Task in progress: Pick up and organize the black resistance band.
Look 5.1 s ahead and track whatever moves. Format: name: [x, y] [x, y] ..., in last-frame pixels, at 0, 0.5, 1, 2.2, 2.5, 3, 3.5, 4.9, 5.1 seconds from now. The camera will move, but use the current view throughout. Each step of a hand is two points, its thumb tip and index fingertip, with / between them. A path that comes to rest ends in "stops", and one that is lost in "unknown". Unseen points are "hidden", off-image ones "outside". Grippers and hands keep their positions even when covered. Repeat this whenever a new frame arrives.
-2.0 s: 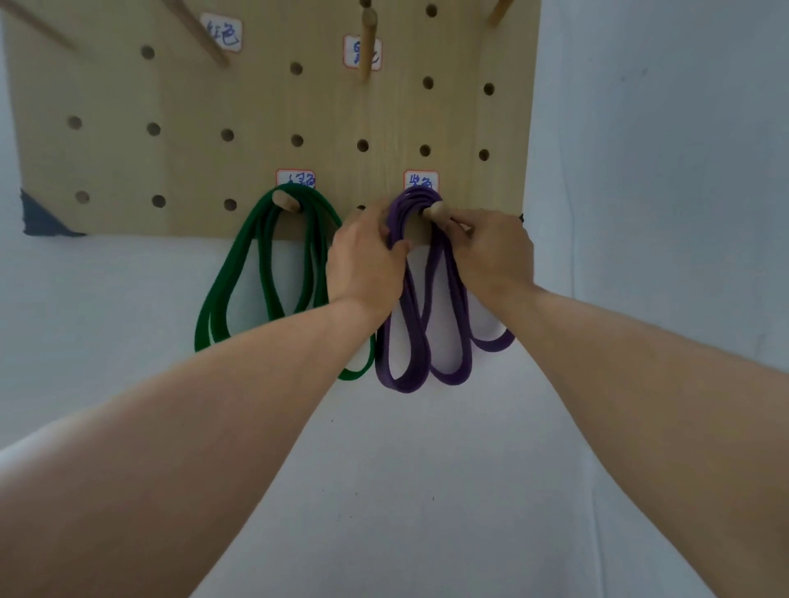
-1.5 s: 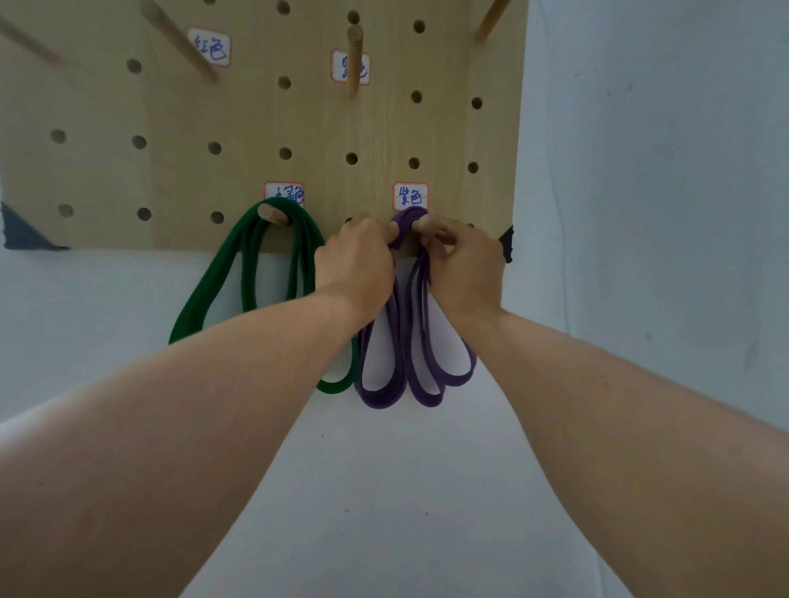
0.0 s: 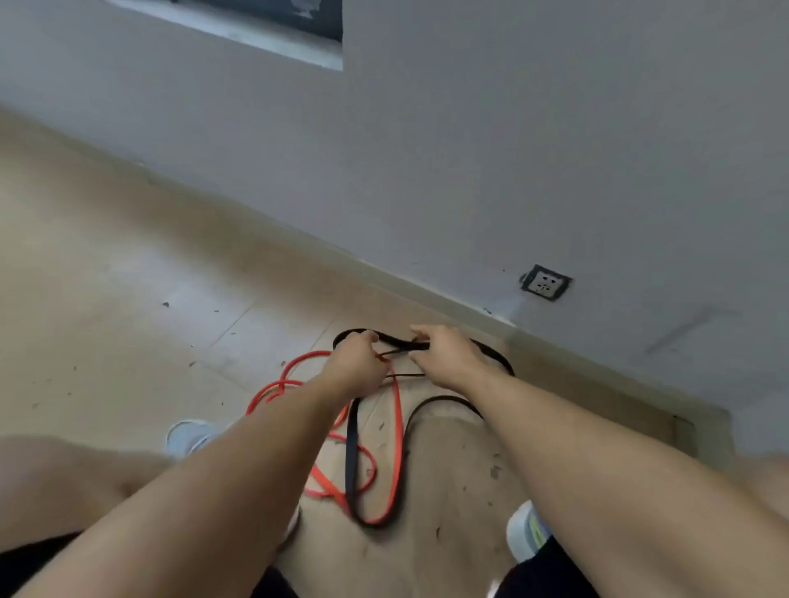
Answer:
black resistance band: [413, 382] [413, 382] [421, 370] [430, 367] [429, 367] [414, 345] [421, 307] [439, 259] [417, 276]
left hand: [387, 365]/[376, 342] [360, 482]/[345, 482] [350, 488]/[337, 480] [364, 430]/[357, 422] [357, 370]/[360, 364] [379, 263]/[400, 266] [319, 214]/[339, 211] [382, 235]/[373, 237] [412, 279]/[398, 270]
right hand: [409, 356]/[410, 330] [387, 465]/[379, 449] [384, 506]/[380, 490] [374, 466]/[380, 435] [364, 408]/[374, 406] [378, 317]/[376, 315] [442, 322]/[450, 318] [449, 286]/[448, 282] [438, 276]/[422, 260]

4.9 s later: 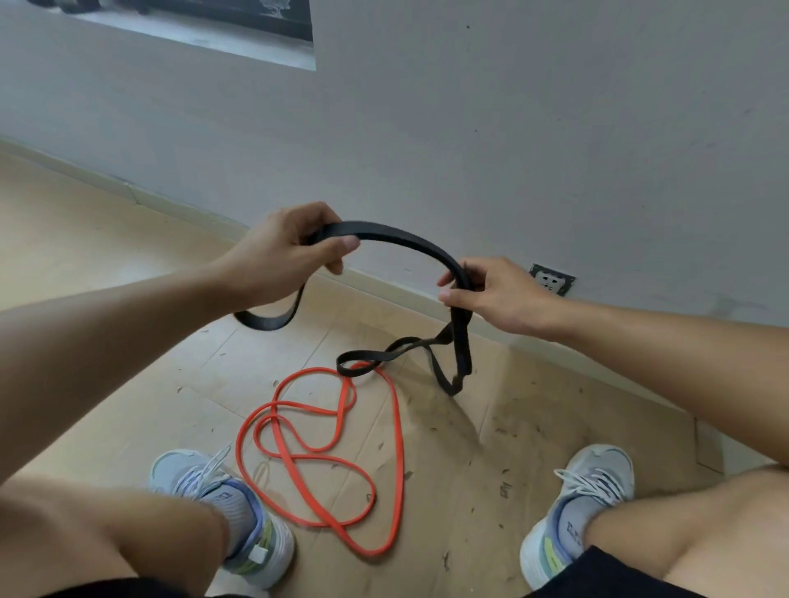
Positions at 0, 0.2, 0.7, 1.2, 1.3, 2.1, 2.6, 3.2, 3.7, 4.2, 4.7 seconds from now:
black resistance band: [425, 265] [401, 285] [401, 317] [402, 322] [402, 323] [387, 311] [397, 304] [394, 284] [395, 292] [393, 304] [398, 318]
left hand: [357, 243]/[349, 245] [391, 290]/[378, 280] [421, 312]/[397, 310] [413, 303]/[400, 310] [420, 321]/[400, 313] [418, 297]/[394, 288] [422, 253]/[407, 261] [410, 258]/[389, 254] [416, 236]/[395, 244] [415, 234]/[396, 242] [429, 214]/[401, 220]
right hand: [438, 293]/[438, 289] [424, 284]/[406, 267] [408, 331]/[404, 311] [408, 320]/[406, 282] [406, 320]/[407, 280] [410, 289]/[412, 252] [398, 327]/[401, 305] [428, 269]/[432, 243] [418, 280]/[413, 269] [391, 325]/[387, 293] [370, 336]/[389, 333]

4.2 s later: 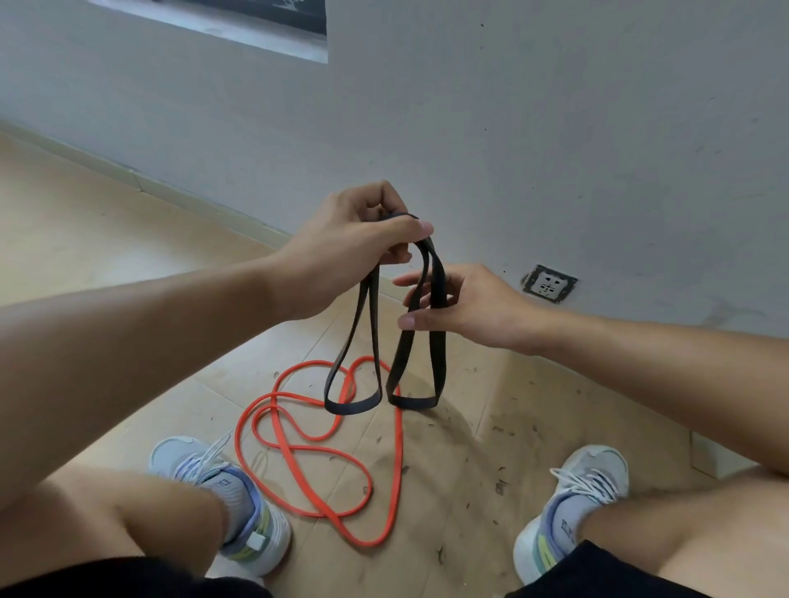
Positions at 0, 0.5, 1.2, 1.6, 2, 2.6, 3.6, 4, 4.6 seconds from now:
black resistance band: [401, 296] [405, 310] [422, 311] [413, 317] [414, 309] [414, 304] [402, 323] [394, 299] [370, 344]
left hand: [426, 227]/[407, 234] [440, 208]/[412, 212] [407, 236]/[383, 233] [405, 220]/[375, 215] [366, 230]/[354, 219] [379, 215]/[364, 196] [409, 317]/[405, 304] [353, 294]/[354, 278] [415, 353]/[383, 331]
right hand: [397, 318]/[394, 286] [376, 328]/[394, 325] [410, 324]/[411, 317] [408, 320]/[397, 305] [404, 322]/[399, 308] [401, 308]/[390, 298] [405, 333]/[418, 291] [410, 337]/[420, 312] [397, 352]/[402, 320]

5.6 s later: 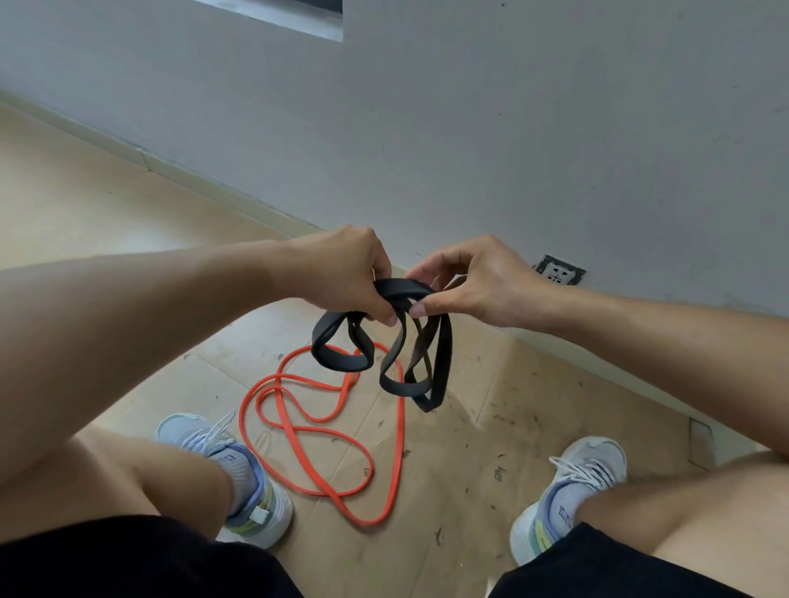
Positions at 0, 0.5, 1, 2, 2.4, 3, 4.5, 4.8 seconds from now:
black resistance band: [388, 327] [388, 320] [377, 341] [380, 312] [375, 279] [341, 270] [385, 312] [380, 308]
left hand: [400, 317]/[384, 303] [410, 304]/[392, 297] [430, 295]/[370, 316] [421, 255]/[392, 268] [407, 219]/[388, 237] [339, 210]/[328, 227] [412, 260]/[384, 275] [403, 288]/[388, 269]
right hand: [411, 310]/[405, 281] [405, 323]/[409, 286] [398, 331]/[396, 312] [433, 342]/[426, 317] [430, 353]/[419, 300] [468, 332]/[463, 315] [393, 313]/[394, 294] [414, 292]/[412, 275]

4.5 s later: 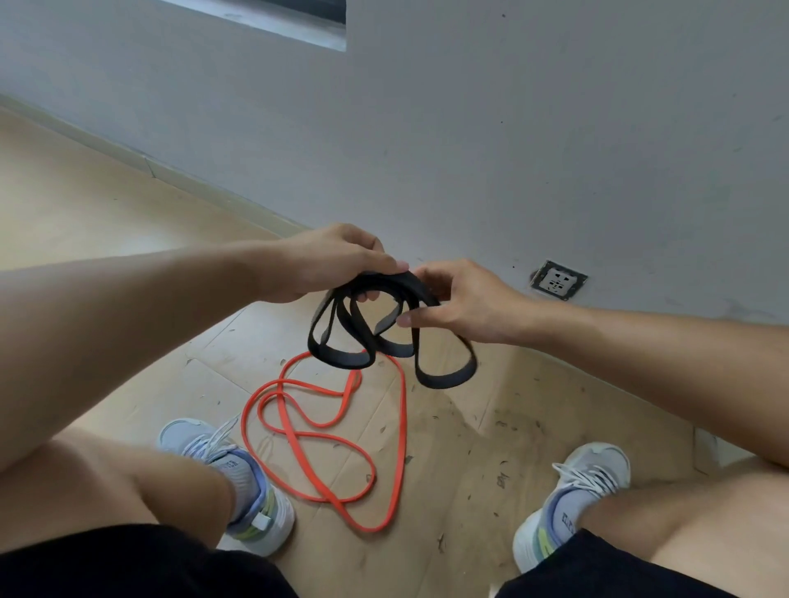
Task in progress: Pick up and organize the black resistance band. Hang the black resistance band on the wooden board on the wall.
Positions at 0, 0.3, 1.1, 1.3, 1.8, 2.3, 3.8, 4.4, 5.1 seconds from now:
black resistance band: [388, 318] [383, 314] [390, 312] [387, 316] [407, 298] [408, 307] outside outside hidden
left hand: [415, 266]/[387, 281] [406, 294]/[391, 275] [406, 303]/[392, 286] [411, 302]/[396, 282] [415, 252]/[404, 220] [420, 246]/[403, 209] outside unknown
right hand: [396, 319]/[397, 299] [416, 298]/[415, 281] [414, 295]/[409, 275] [410, 314]/[406, 279] [423, 262]/[432, 234] [433, 245]/[446, 231] outside unknown

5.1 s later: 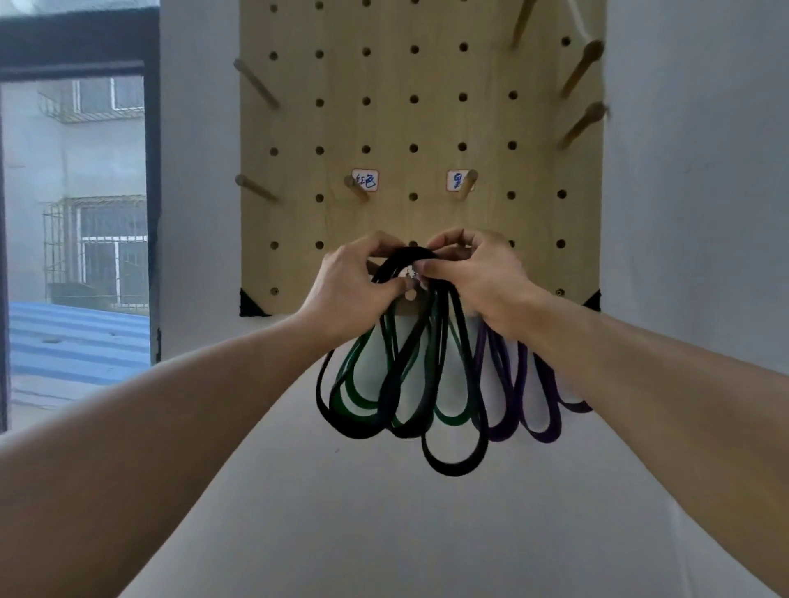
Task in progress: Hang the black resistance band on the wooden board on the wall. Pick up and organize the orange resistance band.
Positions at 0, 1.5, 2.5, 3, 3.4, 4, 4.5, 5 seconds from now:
black resistance band: [407, 351] [468, 246] [457, 249] [466, 241] [459, 248] [463, 251] [459, 247] [457, 318]
left hand: [411, 277]/[409, 249] [447, 197]/[453, 196] [429, 224]/[438, 222] [430, 227]/[433, 217] [423, 224]/[430, 219] [447, 244]/[444, 240] [441, 259]/[430, 231] [293, 595]/[280, 541]
right hand: [418, 270]/[428, 251] [473, 177]/[471, 169] [450, 243]/[462, 239] [477, 213]/[481, 218] [480, 242]/[484, 231] [468, 227]/[485, 234] [452, 239]/[463, 223] [285, 577]/[296, 528]

